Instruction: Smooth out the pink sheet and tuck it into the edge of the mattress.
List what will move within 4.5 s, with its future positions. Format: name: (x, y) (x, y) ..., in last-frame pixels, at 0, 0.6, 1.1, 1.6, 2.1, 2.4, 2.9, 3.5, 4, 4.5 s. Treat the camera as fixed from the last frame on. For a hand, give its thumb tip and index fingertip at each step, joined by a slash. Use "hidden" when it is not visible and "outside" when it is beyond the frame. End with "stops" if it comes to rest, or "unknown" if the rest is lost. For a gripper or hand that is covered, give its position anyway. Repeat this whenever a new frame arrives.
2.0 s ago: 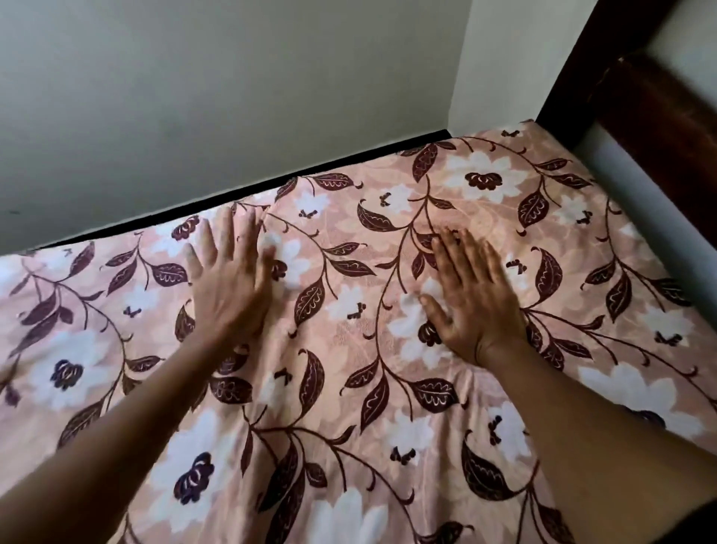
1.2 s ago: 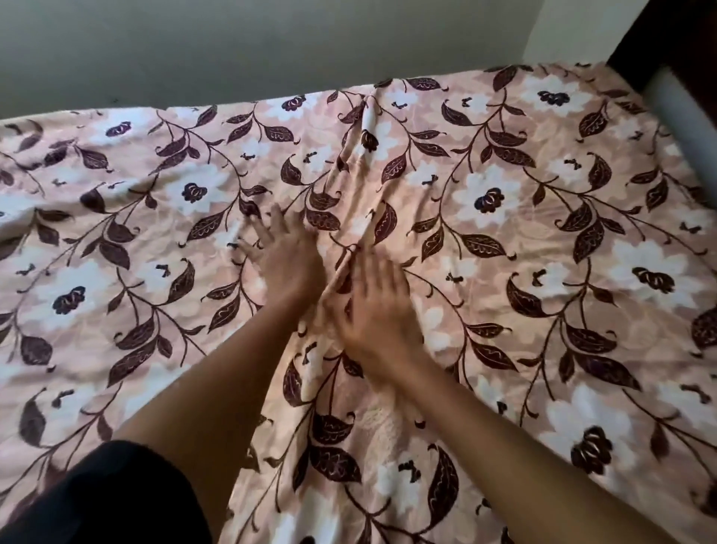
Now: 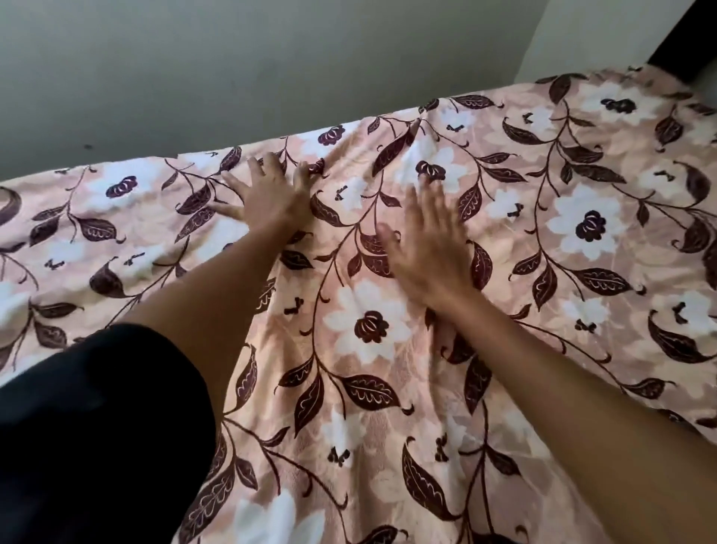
pink floral bedsheet: (330, 404) (322, 390) (304, 416) (286, 513) outside outside outside outside outside outside
left hand: (302, 164)/(264, 153) (231, 155)/(235, 155) (240, 151)/(225, 180) (248, 291)/(236, 316) (245, 518)/(241, 528) outside outside outside outside outside
right hand: (387, 214)/(421, 173) (389, 154)/(428, 120) (382, 217)/(406, 181) (321, 380)/(335, 315) outside/(305, 451) outside/(563, 461) outside outside outside outside

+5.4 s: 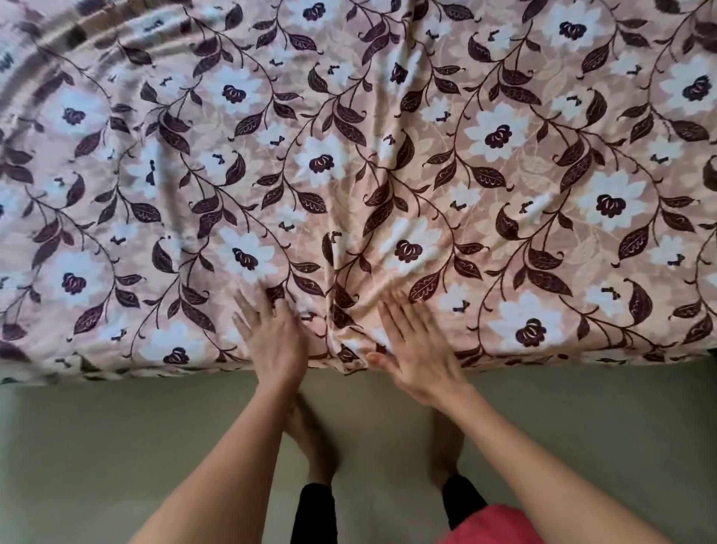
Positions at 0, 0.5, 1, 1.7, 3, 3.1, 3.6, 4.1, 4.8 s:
pink floral bedsheet: (364, 118) (303, 123) (262, 112) (280, 86) (310, 100) (309, 106) (314, 83) (326, 65) (324, 61)
left hand: (285, 314)/(282, 313) (232, 267)/(197, 258) (201, 246)/(177, 237) (231, 156)/(210, 138) (258, 23)/(242, 26) outside outside outside outside
right hand: (367, 342)/(384, 295) (306, 300)/(336, 259) (321, 244)/(371, 215) (332, 166)/(380, 141) (386, 31)/(427, 9) (360, 24)/outside outside outside outside

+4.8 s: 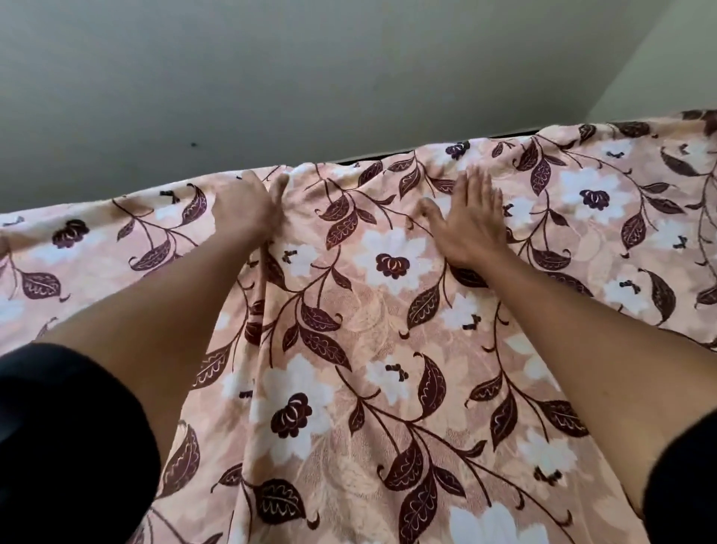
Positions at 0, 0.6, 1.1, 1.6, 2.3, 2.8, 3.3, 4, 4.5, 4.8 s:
pink floral bedsheet: (342, 426) (341, 441) (350, 424) (330, 420) (301, 526) outside outside outside outside outside
left hand: (276, 178)/(245, 184) (267, 176)/(254, 189) (293, 168)/(281, 153) (316, 223)/(296, 192) (262, 364)/(244, 356) outside outside unknown
right hand: (421, 201)/(461, 169) (369, 207)/(404, 166) (394, 200)/(428, 164) (395, 200)/(423, 164) (394, 356)/(421, 303) outside outside unknown

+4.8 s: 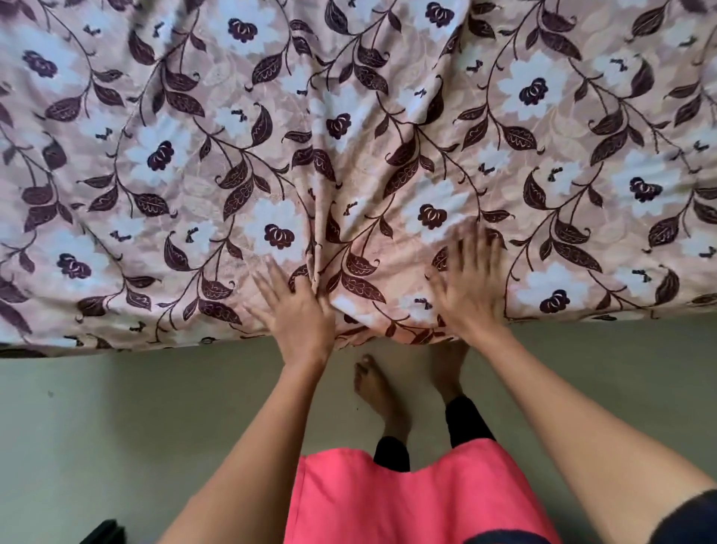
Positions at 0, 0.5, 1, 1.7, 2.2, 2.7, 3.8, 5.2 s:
pink floral bedsheet: (381, 95) (370, 57) (384, 24) (384, 36) (355, 48) (374, 59) outside outside
left hand: (321, 287)/(302, 282) (343, 185)/(296, 175) (326, 107)/(286, 103) outside outside outside outside outside
right hand: (434, 261)/(470, 223) (435, 200)/(470, 164) (384, 150)/(404, 114) (411, 22)/outside (371, 1)/outside outside outside outside

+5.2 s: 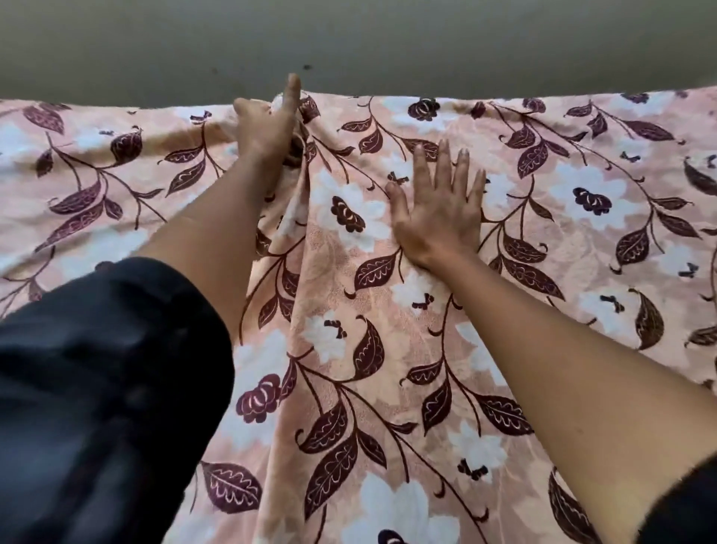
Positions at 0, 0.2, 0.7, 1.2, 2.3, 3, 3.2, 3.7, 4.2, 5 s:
pink floral bedsheet: (353, 404) (345, 418) (290, 488) outside outside outside outside outside outside outside
left hand: (294, 74)/(266, 105) (324, 160)/(266, 153) (195, 288)/(173, 302) (75, 507)/(83, 503) outside outside outside outside outside unknown
right hand: (393, 183)/(424, 142) (395, 183)/(427, 139) (342, 370)/(367, 307) outside/(221, 512) outside outside outside outside outside outside

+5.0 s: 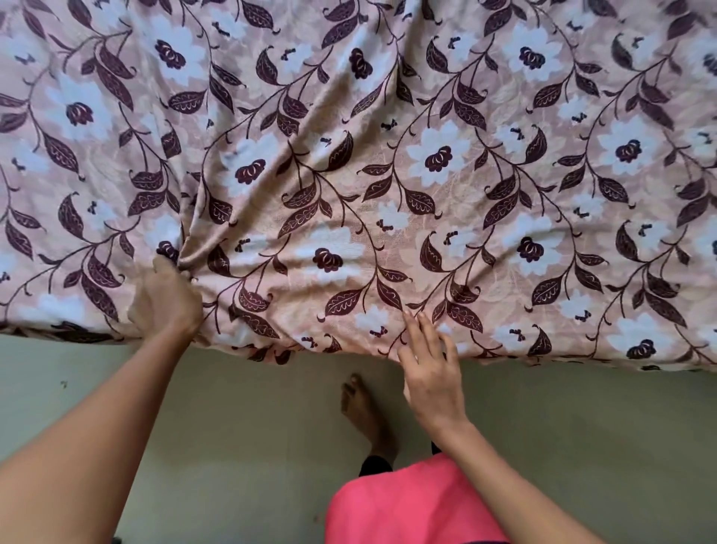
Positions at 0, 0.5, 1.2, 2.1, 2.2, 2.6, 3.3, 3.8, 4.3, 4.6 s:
pink floral bedsheet: (358, 112) (354, 114) (350, 87) (296, 91) (299, 97) (306, 84) (317, 34) (326, 24) (336, 9) (334, 4)
left hand: (178, 273)/(160, 274) (269, 177)/(222, 157) (276, 93)/(245, 81) outside outside outside outside outside outside outside
right hand: (419, 360)/(405, 356) (338, 249)/(385, 216) (275, 176)/(312, 136) (353, 35)/(399, 11) (387, 18)/(439, 0) outside outside outside outside outside

